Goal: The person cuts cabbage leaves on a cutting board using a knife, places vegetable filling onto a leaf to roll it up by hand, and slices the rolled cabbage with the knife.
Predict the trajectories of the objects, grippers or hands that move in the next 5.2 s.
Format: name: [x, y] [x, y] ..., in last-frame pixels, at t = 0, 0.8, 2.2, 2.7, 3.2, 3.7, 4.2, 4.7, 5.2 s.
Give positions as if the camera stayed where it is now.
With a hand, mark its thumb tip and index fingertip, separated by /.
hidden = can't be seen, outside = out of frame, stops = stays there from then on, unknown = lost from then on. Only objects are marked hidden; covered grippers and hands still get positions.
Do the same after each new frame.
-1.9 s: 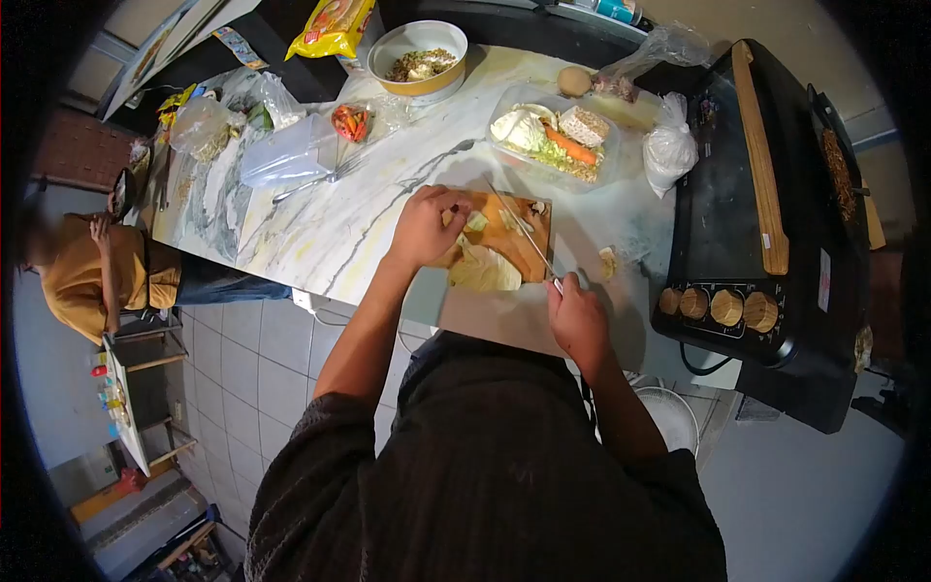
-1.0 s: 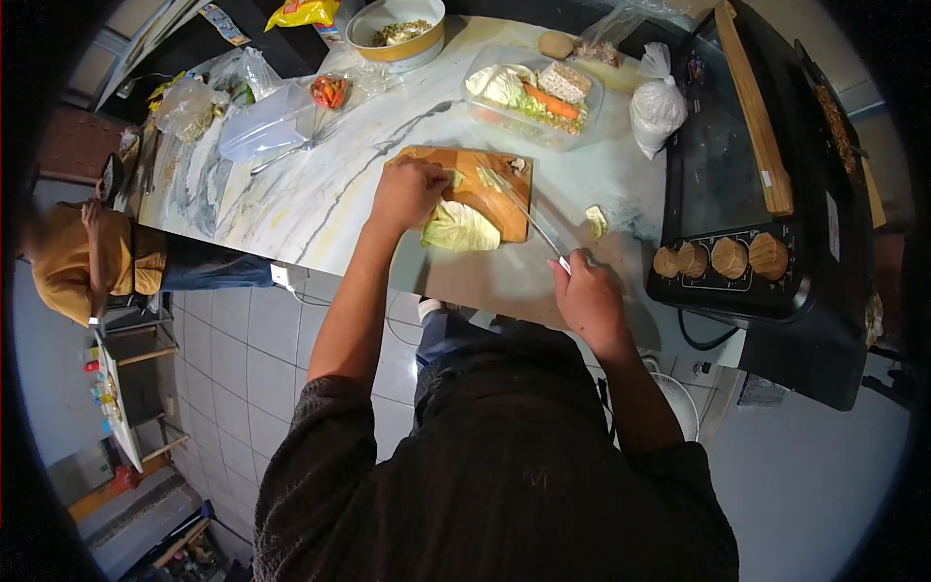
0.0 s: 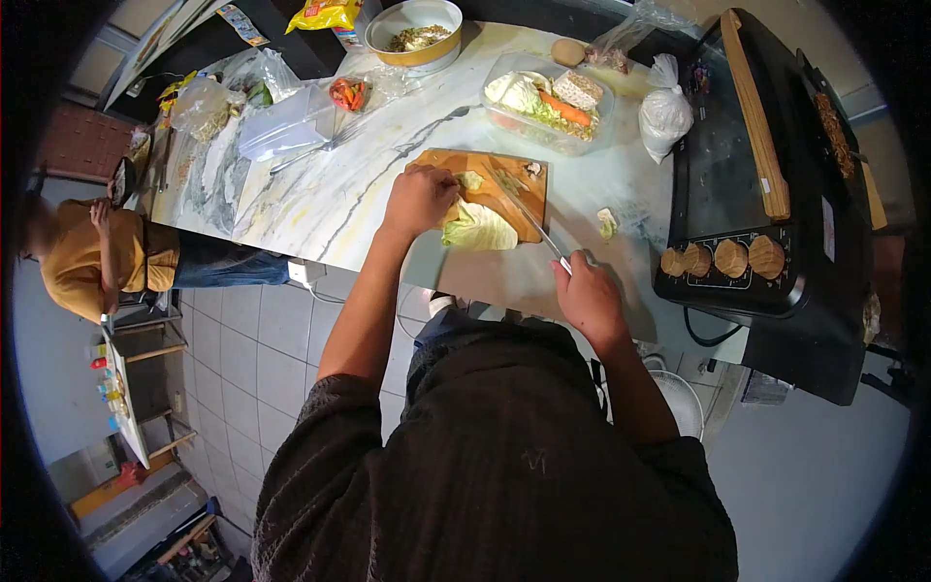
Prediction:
kitchen knife: [535, 223] [532, 220] [517, 209] [508, 205] [507, 205] [510, 206] [512, 206] [507, 198] [498, 200]
right hand: [555, 265]/[572, 270] [554, 263]/[572, 269] [540, 248]/[557, 257] [533, 245]/[550, 254] [534, 246]/[553, 252] [537, 251]/[558, 253] [535, 246]/[553, 252] [532, 238]/[551, 245] [523, 240]/[543, 249]

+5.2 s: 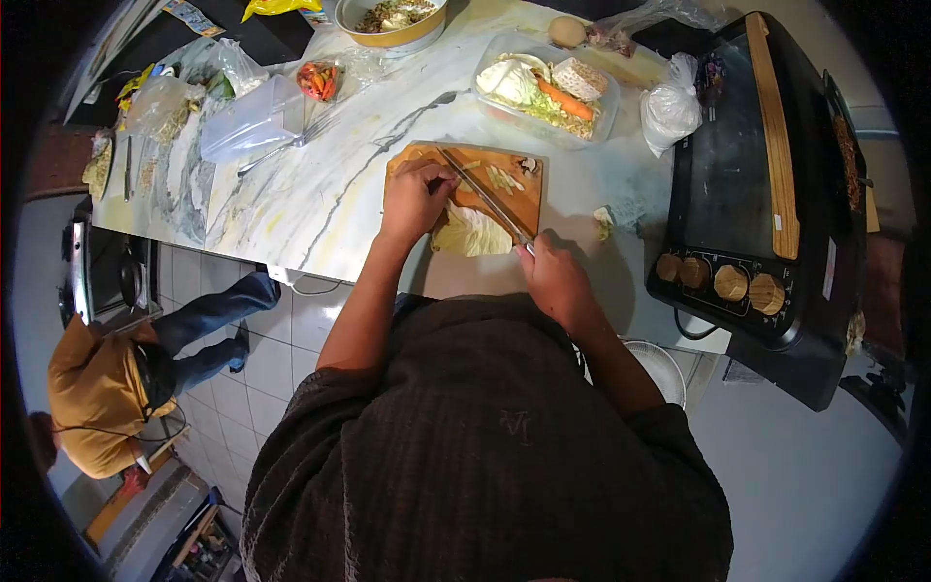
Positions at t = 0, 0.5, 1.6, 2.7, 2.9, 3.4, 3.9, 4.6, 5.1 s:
kitchen knife: [492, 204] [485, 198] [491, 202] [494, 204] [508, 210] [522, 218] [553, 212] [561, 214] [557, 220]
small cabbage piece: [452, 182] [452, 178] [445, 185] [447, 182] [458, 170] [478, 173] [497, 177] [520, 177] [519, 181]
left hand: [452, 184]/[450, 180] [448, 186]/[450, 182] [445, 183]/[443, 177] [446, 182]/[444, 178] [446, 182]/[442, 177] [449, 181]/[447, 174] [472, 181]/[476, 167] [508, 185]/[516, 175] [506, 192]/[513, 173]
right hand: [519, 248]/[538, 254] [514, 244]/[529, 247] [520, 248]/[538, 250] [531, 248]/[545, 245] [542, 256]/[555, 254] [541, 271]/[560, 271] [566, 269]/[578, 273] stops

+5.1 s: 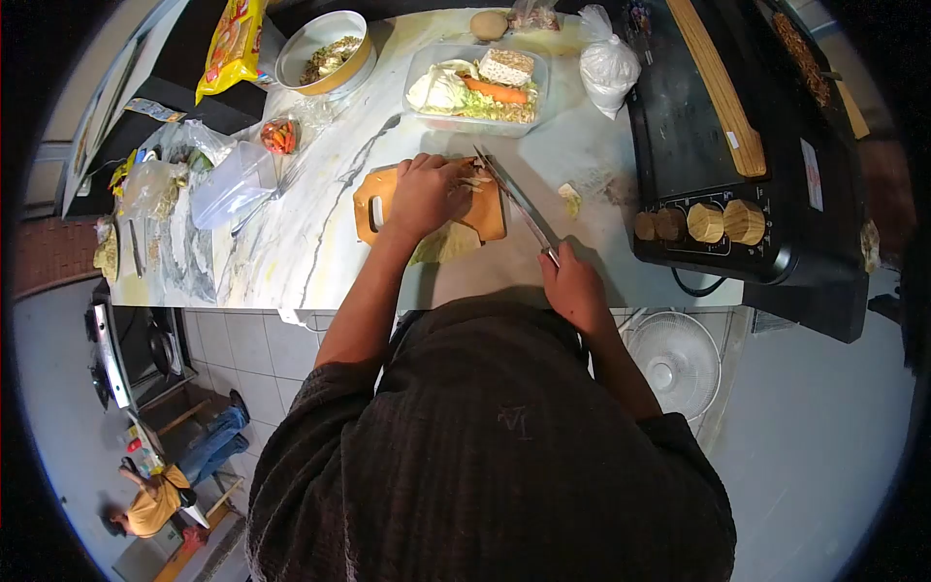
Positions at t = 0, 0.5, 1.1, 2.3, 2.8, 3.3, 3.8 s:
kitchen knife: [519, 208] [513, 204] [512, 208] [485, 200] [494, 207] [488, 207] [486, 208]
small cabbage piece: [473, 180] [473, 184] [474, 183] [464, 188] [469, 190] [453, 179] [454, 182]
right hand: [544, 256]/[559, 258] [537, 253]/[553, 258] [536, 253]/[552, 257] [510, 249]/[528, 254] [519, 253]/[538, 256] [515, 254]/[531, 260] [513, 255]/[530, 260]

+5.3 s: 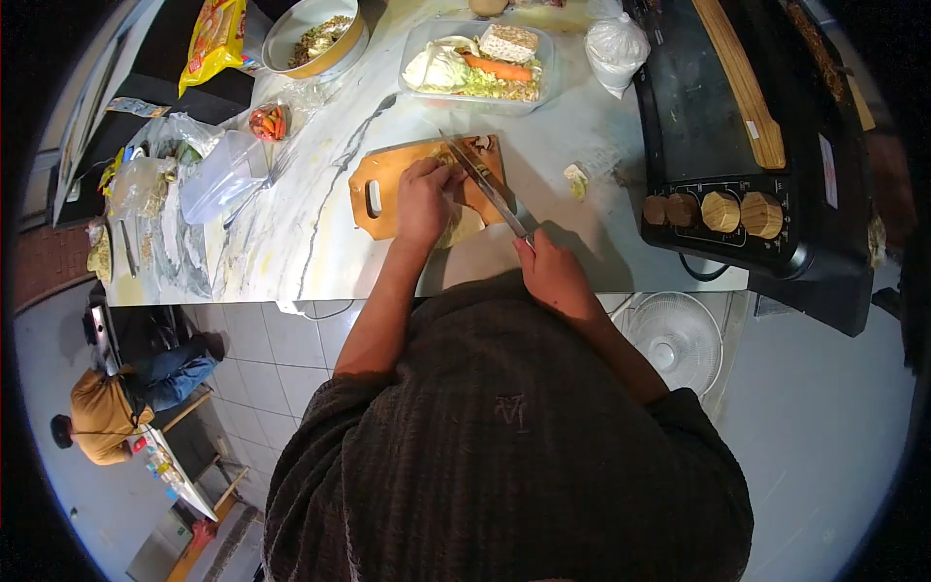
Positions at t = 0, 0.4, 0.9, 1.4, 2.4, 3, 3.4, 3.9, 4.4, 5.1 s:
kitchen knife: [489, 192] [489, 191] [497, 197] [503, 186] [536, 180] [530, 171] [557, 171] [575, 197] [541, 198] [542, 180]
left hand: [460, 180]/[455, 175] [459, 182]/[457, 174] [458, 179]/[453, 172] [464, 179]/[464, 168] [483, 174]/[483, 166] [478, 170]/[473, 171] [478, 93]/[470, 90] [488, 74]/[478, 69] [455, 181]/[432, 166] [457, 175]/[429, 173]
right hand: [516, 242]/[534, 249] [517, 240]/[535, 246] [523, 244]/[541, 246] [530, 237]/[548, 240] [567, 232]/[583, 234] [565, 220]/[581, 220] [587, 229]/[599, 237] [588, 256]/[594, 267] [558, 259]/[569, 271] [561, 242]/[569, 254]

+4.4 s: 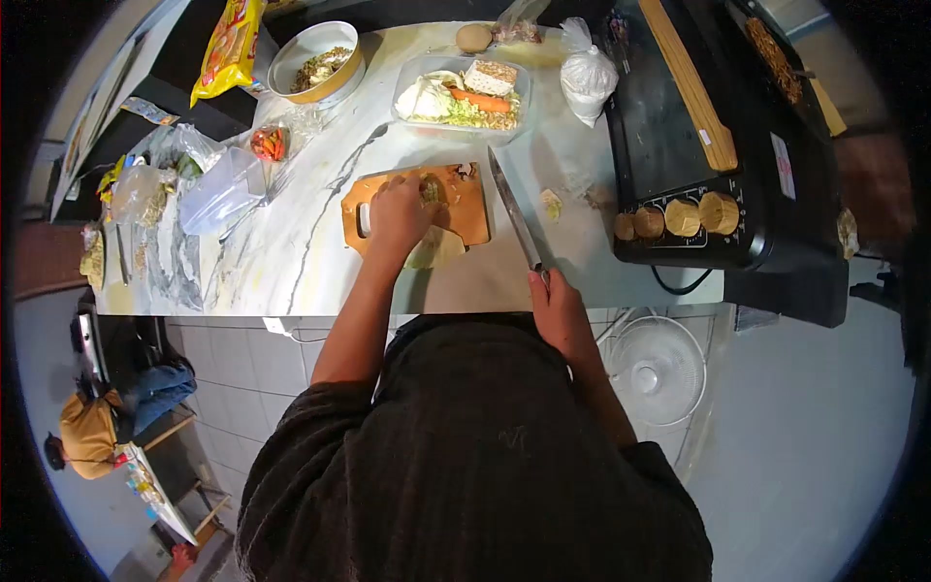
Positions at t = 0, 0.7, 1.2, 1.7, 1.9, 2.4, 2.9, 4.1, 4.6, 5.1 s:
kitchen knife: [518, 218] [519, 201] [504, 204] [491, 202] [491, 206] [482, 209] stops
small cabbage piece: [428, 191] [432, 186] [445, 188] stops
left hand: [439, 204]/[418, 190] [442, 198]/[416, 196] [441, 199]/[435, 191] [449, 206]/[441, 191] stops
right hand: [534, 274]/[545, 286] [537, 257]/[545, 269] [529, 254]/[541, 265] [519, 247]/[533, 256] [518, 249]/[534, 259] [518, 250]/[531, 255] [515, 252]/[528, 256] [506, 261]/[522, 263] stops

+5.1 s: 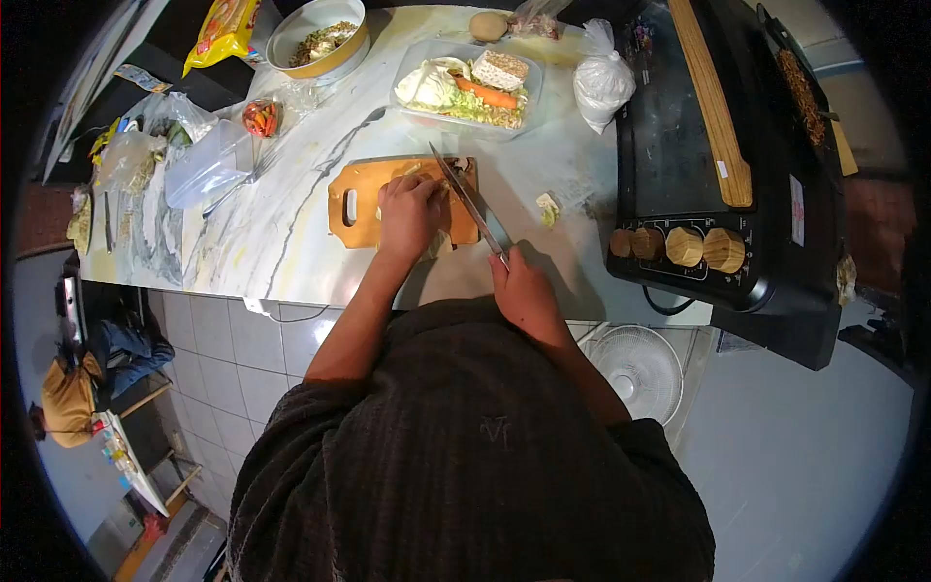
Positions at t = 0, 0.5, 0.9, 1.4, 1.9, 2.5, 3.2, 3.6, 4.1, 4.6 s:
kitchen knife: [474, 210] [467, 210] [465, 206] [473, 215] [469, 216] [463, 210] [479, 202] [476, 204] [482, 199] [496, 201]
small cabbage piece: [442, 188] [438, 187] [436, 183] [440, 189] [437, 185] [438, 189] [447, 192] [448, 191] [395, 192] hidden
left hand: [440, 196]/[439, 187] [439, 195]/[438, 187] [441, 198]/[440, 191] [438, 202]/[438, 190] [436, 201]/[432, 193] [435, 198]/[433, 196] [439, 203]/[437, 193] [454, 211]/[440, 182] [456, 203]/[457, 188] [436, 176]/[430, 174]
right hand: [493, 259]/[510, 262] [490, 260]/[506, 267] [488, 253]/[507, 255] [494, 262]/[514, 265] [492, 261]/[511, 268] [488, 253]/[506, 253] [499, 251]/[515, 253] [496, 251]/[512, 256] [501, 248]/[516, 250] [515, 253]/[530, 261]

